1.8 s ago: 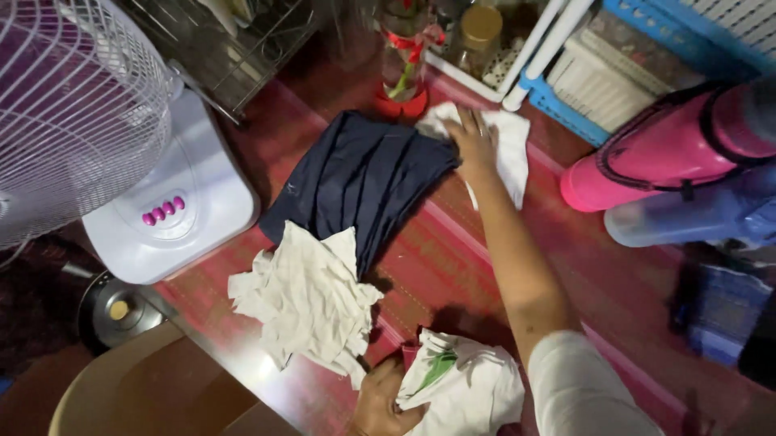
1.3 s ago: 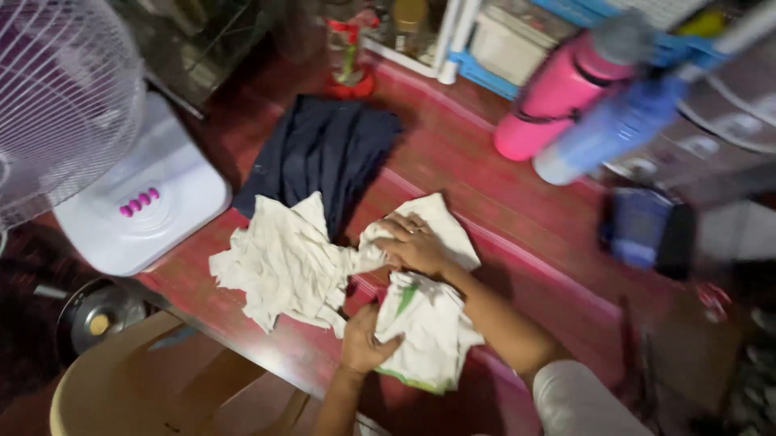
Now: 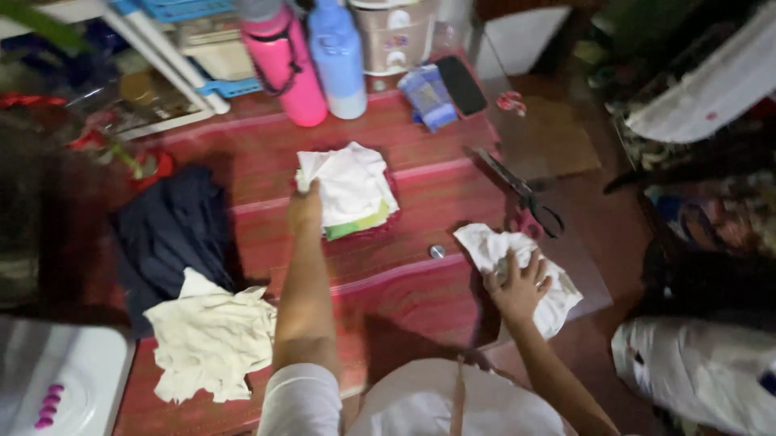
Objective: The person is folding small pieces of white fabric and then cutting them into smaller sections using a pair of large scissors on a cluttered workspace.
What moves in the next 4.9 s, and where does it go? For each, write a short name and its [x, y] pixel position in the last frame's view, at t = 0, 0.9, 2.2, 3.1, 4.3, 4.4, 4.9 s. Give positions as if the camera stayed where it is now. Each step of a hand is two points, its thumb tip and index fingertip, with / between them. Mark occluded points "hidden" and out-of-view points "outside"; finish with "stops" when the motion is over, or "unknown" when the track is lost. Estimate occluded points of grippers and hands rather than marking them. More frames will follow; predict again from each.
stack of fabric squares: [348, 190] [366, 170] stops
small white fabric piece: hidden hidden hidden [506, 244] [463, 225] [466, 226] [470, 230]
small off-white fabric piece: hidden hidden hidden [215, 299] [423, 242] [423, 242] [414, 251]
irregular white fabric scrap: [521, 276] [366, 300] [298, 276] [335, 286] [334, 283] [330, 284] [298, 278]
crumpled cream fabric scraps: [212, 339] [193, 343] [223, 355] [240, 364] [228, 345] stops
left hand: [316, 180]/[303, 192] [255, 291]/[205, 298] [381, 293]/[362, 275] [214, 330]/[196, 330] [313, 299]/[307, 293] [375, 288]/[341, 273] [437, 225]/[432, 208]
right hand: [484, 272]/[509, 250] [343, 298]/[341, 283] [387, 258]/[365, 261] [508, 228]/[489, 224] [474, 285]/[461, 260] [481, 286]/[475, 275] [535, 325]/[553, 336]

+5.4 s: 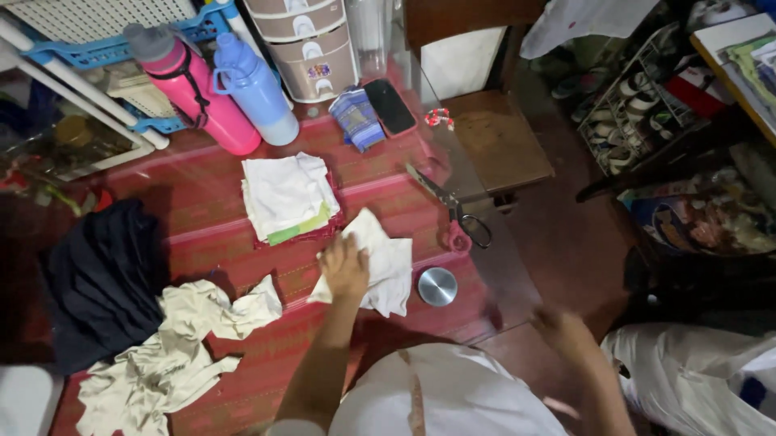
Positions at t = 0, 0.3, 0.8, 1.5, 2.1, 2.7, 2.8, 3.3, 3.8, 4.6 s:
large scissors with pink and black handles: [452, 208] [452, 208] [452, 208] [456, 203] [478, 273] [470, 313] [469, 313] [465, 303] [464, 303] [463, 296]
small white fabric piece: [377, 260] [361, 272] [380, 259] [383, 224] [380, 231] stops
small off-white fabric piece: [330, 286] [342, 306] [341, 303] [343, 304] [334, 306] stops
left hand: [365, 249]/[351, 229] [327, 265]/[318, 264] [363, 236]/[362, 230] [359, 269]/[358, 254] [423, 255]/[424, 252] [421, 248]/[420, 243] [421, 248]/[420, 244] [423, 247]/[423, 244] [420, 248]/[422, 246] [421, 258]/[422, 256]
right hand: [530, 318]/[531, 319] [456, 243]/[466, 229] [394, 260]/[389, 235] [466, 237]/[469, 221] [477, 290]/[481, 295] [490, 328]/[486, 351] [489, 326]/[484, 351] [486, 308]/[479, 334] [482, 310]/[477, 334] [476, 302]/[477, 328]

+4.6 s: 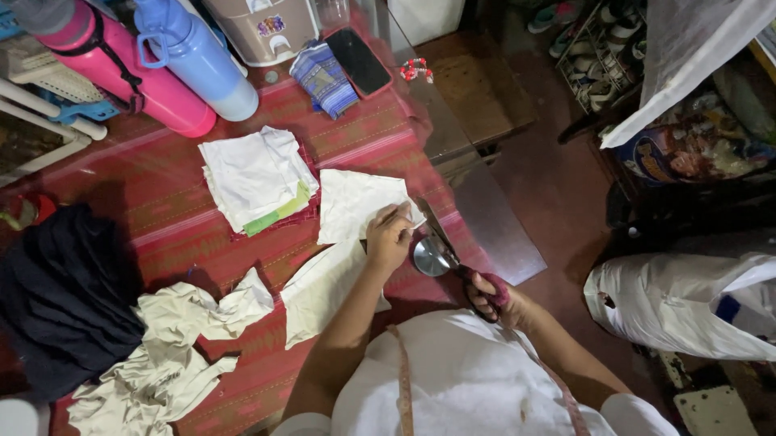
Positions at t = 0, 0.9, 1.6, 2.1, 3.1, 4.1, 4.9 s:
large scissors with pink and black handles: [457, 264] [450, 260] [449, 250] [441, 244] [467, 222] [489, 216] [453, 241]
small white fabric piece: [363, 205] [363, 204] [360, 203] [360, 203] [364, 204] [387, 181] [385, 188]
left hand: [409, 229]/[411, 227] [410, 232]/[411, 231] [410, 234]/[409, 233] [409, 236]/[408, 235] [389, 209]/[391, 204] [360, 199]/[356, 203] [355, 214]/[348, 215]
right hand: [471, 269]/[475, 294] [457, 272]/[460, 288] [448, 265]/[453, 268] [448, 255]/[444, 259] [467, 245]/[480, 238] [500, 245]/[503, 243] [453, 275]/[466, 269]

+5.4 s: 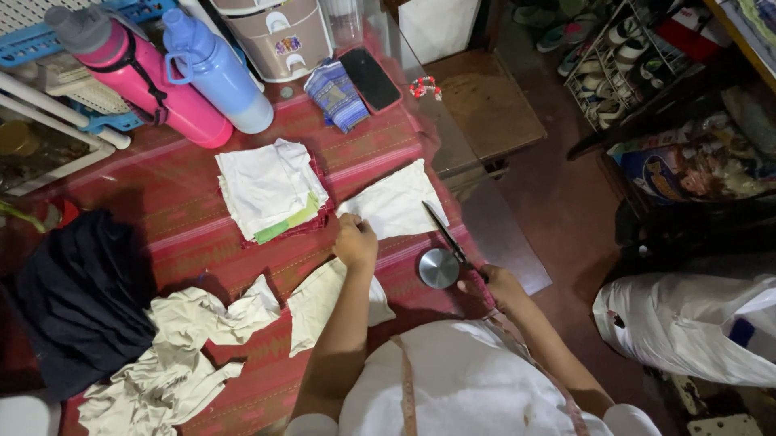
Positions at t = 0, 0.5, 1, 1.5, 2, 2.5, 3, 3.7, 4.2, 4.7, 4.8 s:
large scissors with pink and black handles: [461, 256] [474, 237] [448, 283] [433, 276] [495, 276] [495, 275] [491, 274] [488, 259] stops
small white fabric piece: [395, 201] [404, 191] [409, 193] [407, 191] [405, 193] stops
left hand: [364, 221]/[359, 223] [386, 235]/[383, 222] [385, 235]/[386, 227] [385, 235]/[385, 227] [439, 221]/[442, 212] [447, 215]/[447, 213] [449, 215]/[449, 211] [448, 231]/[454, 205] [449, 234]/[456, 211] [443, 241]/[455, 220] [443, 242]/[454, 220]
right hand: [458, 286]/[470, 282] [476, 265]/[484, 264] [453, 309]/[454, 306] [442, 288]/[441, 293] [511, 279]/[509, 318] [512, 281]/[508, 311] [507, 276]/[499, 301] [507, 258]/[491, 287] stops

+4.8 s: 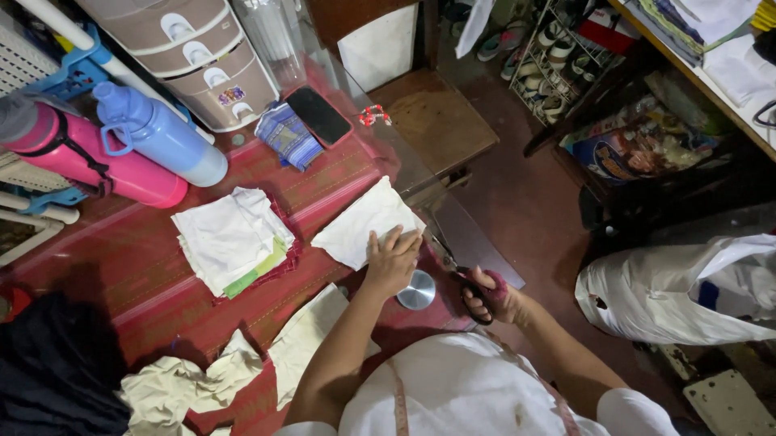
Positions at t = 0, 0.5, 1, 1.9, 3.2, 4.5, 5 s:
large scissors with pink and black handles: [457, 270] [453, 276] [448, 279] [432, 271] [431, 260] [423, 246] [446, 231]
small white fabric piece: [367, 224] [362, 231] [360, 238] [359, 239] [363, 251] [366, 260] [372, 258]
left hand: [415, 260]/[422, 238] [419, 261]/[418, 240] [406, 277]/[413, 250] [400, 243]/[390, 215] [403, 268]/[391, 231] [402, 279]/[393, 243] [361, 252]/[357, 237]
right hand: [473, 263]/[465, 293] [460, 282]/[462, 303] [472, 278]/[470, 308] [450, 280]/[447, 299] [447, 251]/[442, 280] [433, 245]/[441, 268] [462, 258]/[462, 247]

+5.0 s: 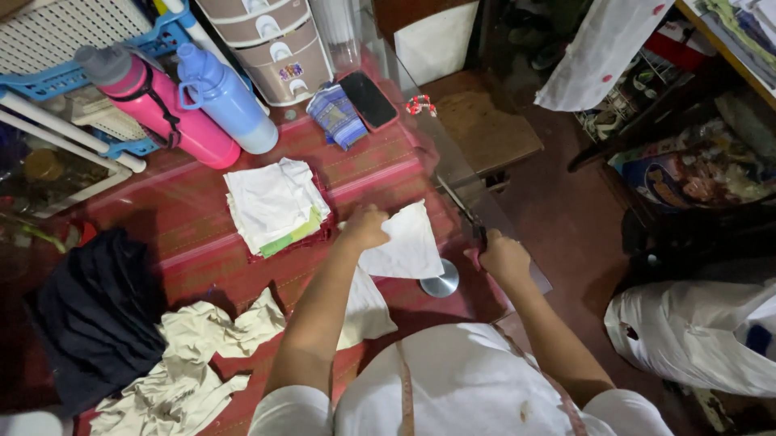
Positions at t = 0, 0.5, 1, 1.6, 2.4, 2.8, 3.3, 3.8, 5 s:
large scissors with pink and black handles: [475, 226] [457, 207] [453, 205] [453, 205] [453, 205] [453, 205] [453, 205] [457, 206] [467, 232]
small white fabric piece: [399, 245] [374, 226] [272, 182] [270, 196] [270, 207] stops
small off-white fabric piece: [360, 310] [360, 310] [360, 310] [334, 309] [356, 274] [370, 264] [373, 249] [378, 248] [353, 194]
left hand: [390, 237]/[387, 223] [367, 229]/[349, 205] [277, 222]/[255, 173] [294, 216]/[284, 198] [345, 262]/[337, 248] [342, 257]/[338, 249] [383, 281]/[371, 265] [398, 266]/[388, 243] [363, 221]/[368, 210]
right hand: [488, 253]/[489, 244] [440, 239]/[453, 226] [385, 228]/[382, 224] [375, 295]/[369, 277] [399, 277]/[398, 255] [400, 245]/[401, 237] [413, 237]/[410, 221] [465, 234]/[473, 219] [464, 250]/[469, 250]

